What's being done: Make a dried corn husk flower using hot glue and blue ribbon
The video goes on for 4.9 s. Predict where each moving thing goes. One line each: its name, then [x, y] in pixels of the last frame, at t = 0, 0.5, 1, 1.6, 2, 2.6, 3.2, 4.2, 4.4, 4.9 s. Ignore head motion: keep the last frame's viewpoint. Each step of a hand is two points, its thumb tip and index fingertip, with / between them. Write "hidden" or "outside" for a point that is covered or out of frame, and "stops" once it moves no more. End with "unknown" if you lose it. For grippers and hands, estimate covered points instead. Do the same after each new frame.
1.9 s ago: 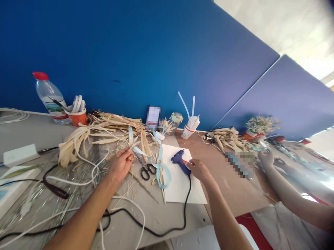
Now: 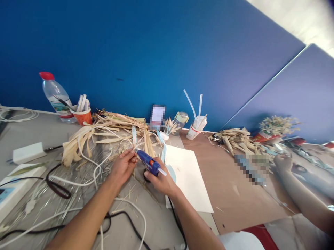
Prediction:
blue hot glue gun: [149, 162] [149, 162] [150, 163] [151, 163] [151, 163] [151, 163] [164, 156] [182, 164] stops
corn husk flower: [134, 149] [134, 149] [134, 150] [135, 149] [135, 149] [135, 149] [136, 149] [142, 151] [143, 151] [147, 153]
long light blue ribbon: [169, 170] [169, 170] [169, 170] [170, 170] [170, 169] [170, 170] [157, 164] [170, 171] [169, 171] [170, 168]
left hand: [137, 151]/[134, 150] [138, 152]/[136, 151] [138, 152]/[136, 150] [138, 152]/[136, 150] [138, 152]/[136, 150] [138, 152]/[136, 151] [138, 152]/[136, 150] [144, 155]/[141, 150] [144, 156]/[143, 151] [134, 147]/[136, 147]
right hand: [147, 172]/[149, 170] [148, 172]/[151, 171] [148, 172]/[151, 171] [149, 172]/[153, 171] [149, 172]/[153, 172] [149, 171]/[153, 171] [161, 165]/[163, 162] [141, 155]/[140, 157] [144, 154]/[142, 157] [150, 152]/[150, 158]

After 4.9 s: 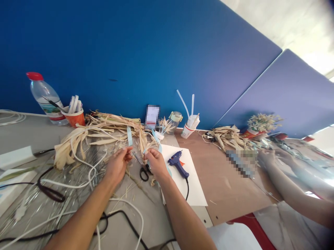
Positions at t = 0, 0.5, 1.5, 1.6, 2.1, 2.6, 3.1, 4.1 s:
corn husk flower: [143, 152] [141, 150] [137, 153] [137, 153] [137, 152] [140, 153] [137, 153] [137, 157]
left hand: [129, 147]/[131, 147] [142, 157]/[142, 153] [140, 157]/[139, 154] [140, 157]/[138, 154] [138, 156]/[139, 153] [143, 158]/[143, 154] [142, 159]/[142, 156] [142, 160]/[139, 157]
right hand: [146, 152]/[146, 157] [142, 156]/[142, 161] [141, 159]/[138, 162] [140, 159]/[138, 162] [141, 158]/[138, 161] [142, 157]/[141, 160] [142, 158]/[139, 160] [142, 161]/[141, 163]

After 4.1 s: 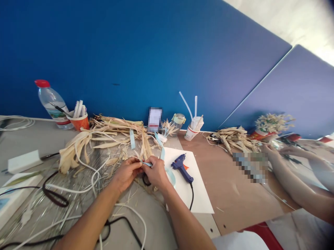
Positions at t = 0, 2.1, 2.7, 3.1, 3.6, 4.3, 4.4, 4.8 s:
blue hot glue gun: [181, 165] [180, 165] [182, 163] [193, 158] [162, 172] stops
long light blue ribbon: [169, 172] [162, 170] [162, 171] [163, 171] [163, 160] stops
right hand: [145, 165]/[144, 167] [185, 171]/[187, 165] [186, 171]/[186, 164] [189, 169]/[185, 163] [162, 180]/[161, 178] [161, 181]/[162, 180] stops

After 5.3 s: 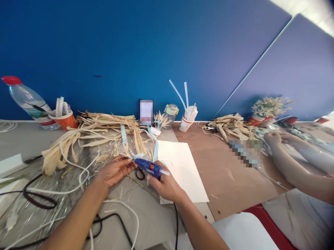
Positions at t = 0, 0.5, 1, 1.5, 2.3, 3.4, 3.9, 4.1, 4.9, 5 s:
blue hot glue gun: [149, 167] [150, 167] [153, 167] [151, 167] [164, 161] [175, 159] stops
long light blue ribbon: [155, 155] [155, 155] [156, 154] [155, 155] [155, 165] [163, 165] stops
right hand: [150, 176]/[154, 176] [151, 176]/[154, 176] [152, 174]/[155, 175] [152, 175]/[153, 175] [162, 168]/[163, 170] [137, 160]/[133, 158] [139, 164]/[136, 163] [137, 165]/[134, 163] [137, 164]/[136, 166] [136, 164]/[135, 166]

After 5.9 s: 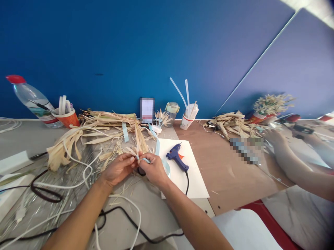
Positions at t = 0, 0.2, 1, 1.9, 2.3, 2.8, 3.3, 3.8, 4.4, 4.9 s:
corn husk flower: [135, 153] [134, 155] [135, 153] [133, 152] [133, 152] [134, 153] [133, 153] [135, 163] [131, 158] [133, 154]
left hand: [135, 159]/[136, 157] [136, 158]/[137, 157] [137, 159]/[138, 158] [137, 154]/[137, 155] [136, 155]/[137, 156] [136, 152]/[138, 158] [138, 151]/[136, 159] [140, 161]/[141, 156] [138, 161]/[138, 159] [135, 156]/[135, 157]

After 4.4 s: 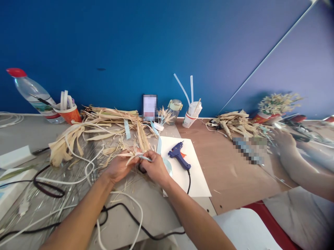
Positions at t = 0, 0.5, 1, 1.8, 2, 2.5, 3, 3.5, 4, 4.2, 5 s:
corn husk flower: [133, 156] [135, 151] [134, 150] [134, 152] [135, 152] [137, 152] [138, 151] [138, 152] [138, 151] [139, 151] [140, 154]
long light blue ribbon: [165, 162] [165, 162] [164, 161] [164, 161] [164, 161] [164, 161] [165, 161] [163, 160] [158, 146] [158, 145] [157, 164]
left hand: [141, 158]/[140, 156] [137, 153]/[137, 154] [136, 150]/[137, 150] [140, 151]/[138, 152] [140, 151]/[137, 152] [139, 155]/[141, 153] [142, 152]/[141, 155] [143, 152]/[139, 156] [145, 155]/[141, 157] [145, 156]/[140, 158] [146, 158]/[140, 159]
right hand: [142, 161]/[143, 162] [139, 162]/[143, 161] [141, 157]/[144, 160] [139, 163]/[138, 164] [139, 163]/[138, 164] [143, 164]/[142, 165] [143, 163]/[142, 164] [143, 160]/[144, 161] [147, 154]/[147, 158] [148, 154]/[146, 154] [178, 162]/[182, 153]

